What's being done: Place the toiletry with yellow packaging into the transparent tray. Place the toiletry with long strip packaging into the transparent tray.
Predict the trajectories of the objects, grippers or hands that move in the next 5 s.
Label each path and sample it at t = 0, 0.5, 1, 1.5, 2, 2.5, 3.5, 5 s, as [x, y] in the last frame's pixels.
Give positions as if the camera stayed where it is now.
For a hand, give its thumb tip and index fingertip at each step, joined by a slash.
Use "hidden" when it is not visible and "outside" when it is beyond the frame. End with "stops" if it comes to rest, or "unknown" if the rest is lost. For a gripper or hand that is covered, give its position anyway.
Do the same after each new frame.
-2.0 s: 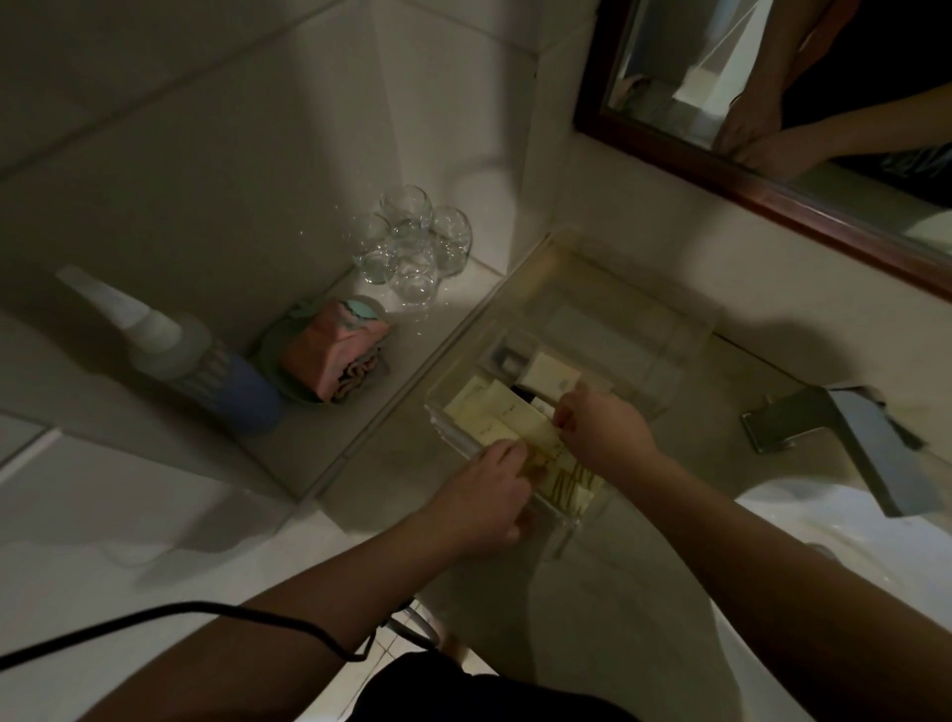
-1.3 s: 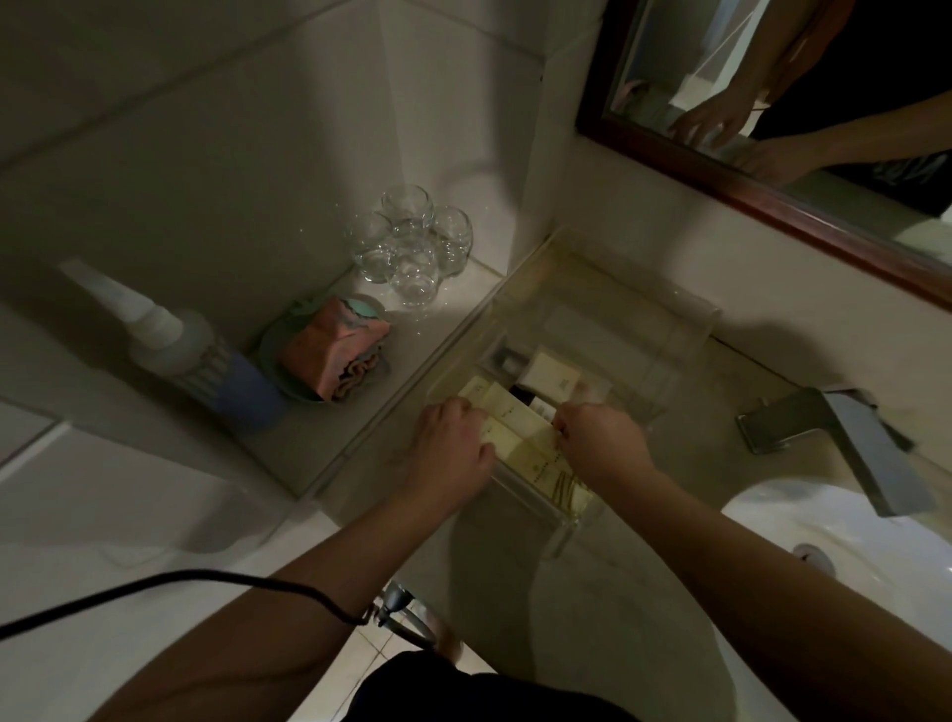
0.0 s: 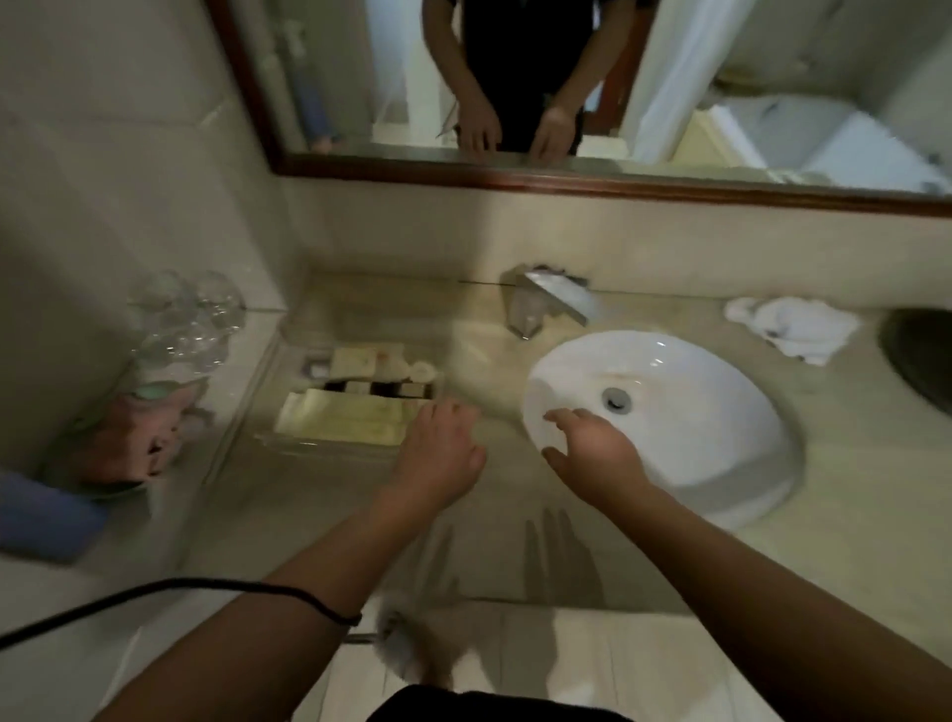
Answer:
long white toiletry packet: hidden outside outside outside outside [868, 490] [473, 473] [339, 415]
long white toiletry packet: hidden outside outside outside outside [916, 478] [551, 408] [355, 393]
left hand: [480, 445]/[468, 419] [821, 539]/[810, 501] outside outside outside [908, 481]/[877, 485] [479, 456]/[466, 455] [357, 406]/[324, 407]
right hand: [544, 449]/[548, 413] [886, 573]/[897, 531] outside outside outside [938, 506]/outside [556, 427]/[540, 429] [361, 385]/[360, 382]

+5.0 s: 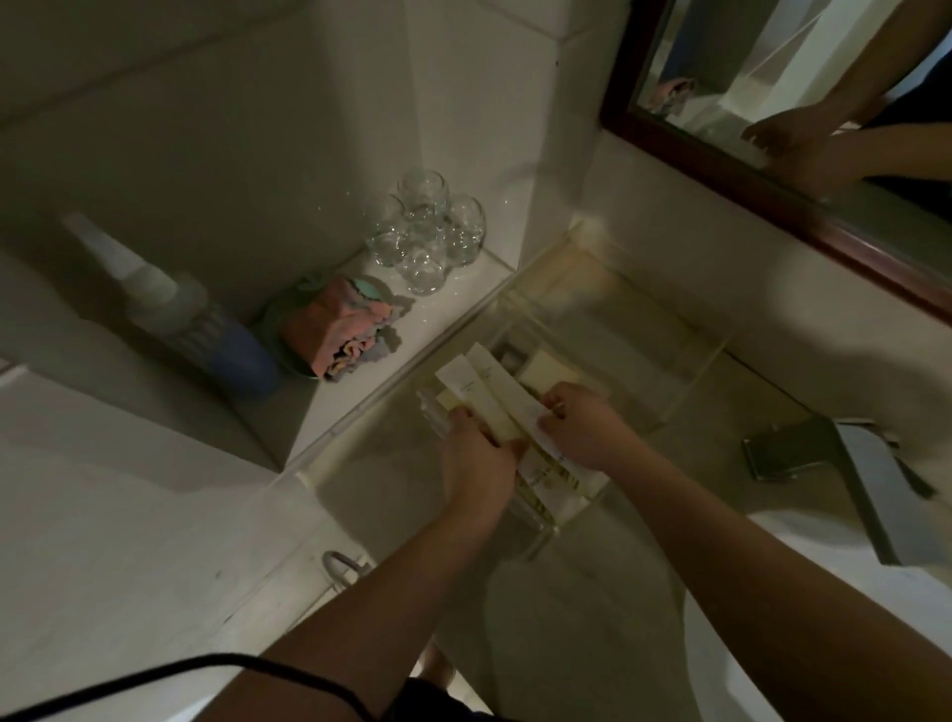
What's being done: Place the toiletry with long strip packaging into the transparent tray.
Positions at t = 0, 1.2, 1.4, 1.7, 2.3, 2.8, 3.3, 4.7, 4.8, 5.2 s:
long white toiletry packet: [503, 433] [492, 451] [496, 450] [501, 452] [504, 449] [504, 449] [509, 438] [539, 408] [543, 407] [556, 396]
long white toiletry packet: [530, 414] [512, 426] [514, 421] [524, 430] [522, 422] [522, 422] [528, 416] [554, 388] [558, 384] [571, 372]
transparent drawer tray: [525, 429] [525, 429] [525, 429] [525, 429] [525, 429] [527, 428] [528, 418] [557, 390] [560, 386] [573, 373]
left hand: [525, 438]/[494, 416] [506, 492]/[507, 427] [507, 462]/[502, 406] [517, 425]/[518, 368] [471, 393]/[463, 354] [441, 366]/[450, 368] [442, 357]/[461, 364] [469, 343]/[481, 338] [472, 341]/[486, 338] [495, 345]/[490, 323]
right hand: [542, 415]/[542, 406] [526, 422]/[511, 408] [532, 426]/[519, 415] [530, 456]/[560, 411] [567, 468]/[610, 437] [599, 473]/[590, 472] [590, 470]/[589, 464] [630, 441]/[620, 442] [634, 436]/[623, 437] [634, 426]/[652, 426]

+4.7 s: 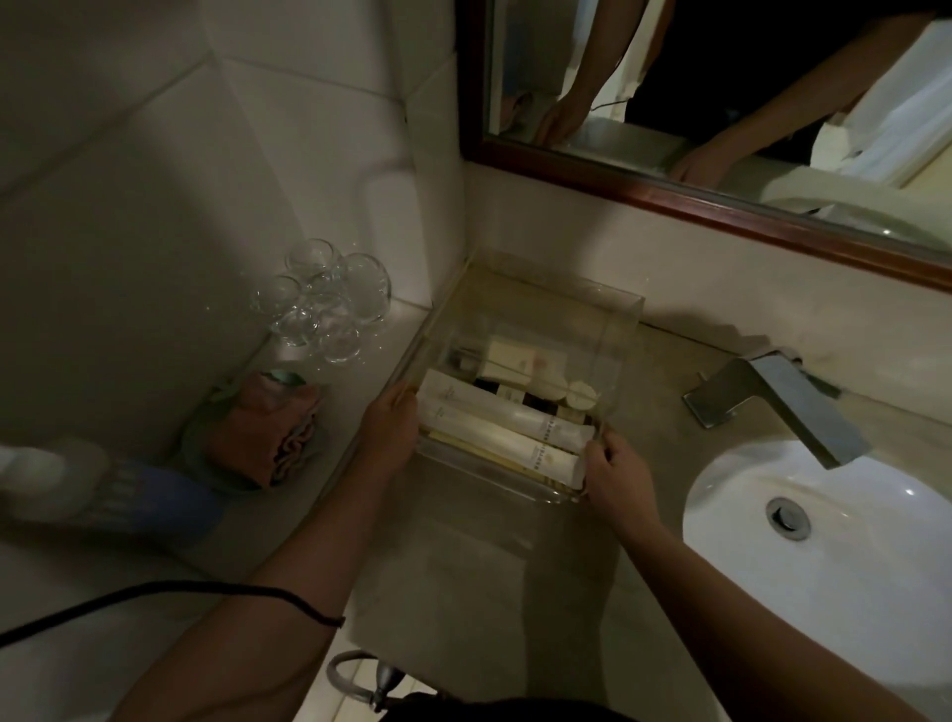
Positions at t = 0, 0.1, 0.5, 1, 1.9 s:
long white toiletry packet: [498, 438] [502, 436] [510, 420] [511, 400] [524, 363]
long white toiletry packet: [506, 412] [507, 407] [516, 392] [520, 377] [534, 341]
transparent drawer tray: [509, 412] [510, 407] [517, 391] [521, 375] [534, 339]
left hand: [410, 397]/[420, 387] [412, 394]/[424, 385] [436, 391]/[423, 369] [463, 398]/[424, 356] [479, 379]/[431, 321]
right hand: [590, 437]/[581, 440] [592, 431]/[582, 435] [589, 422]/[603, 415] [561, 436]/[609, 396] [565, 406]/[602, 377]

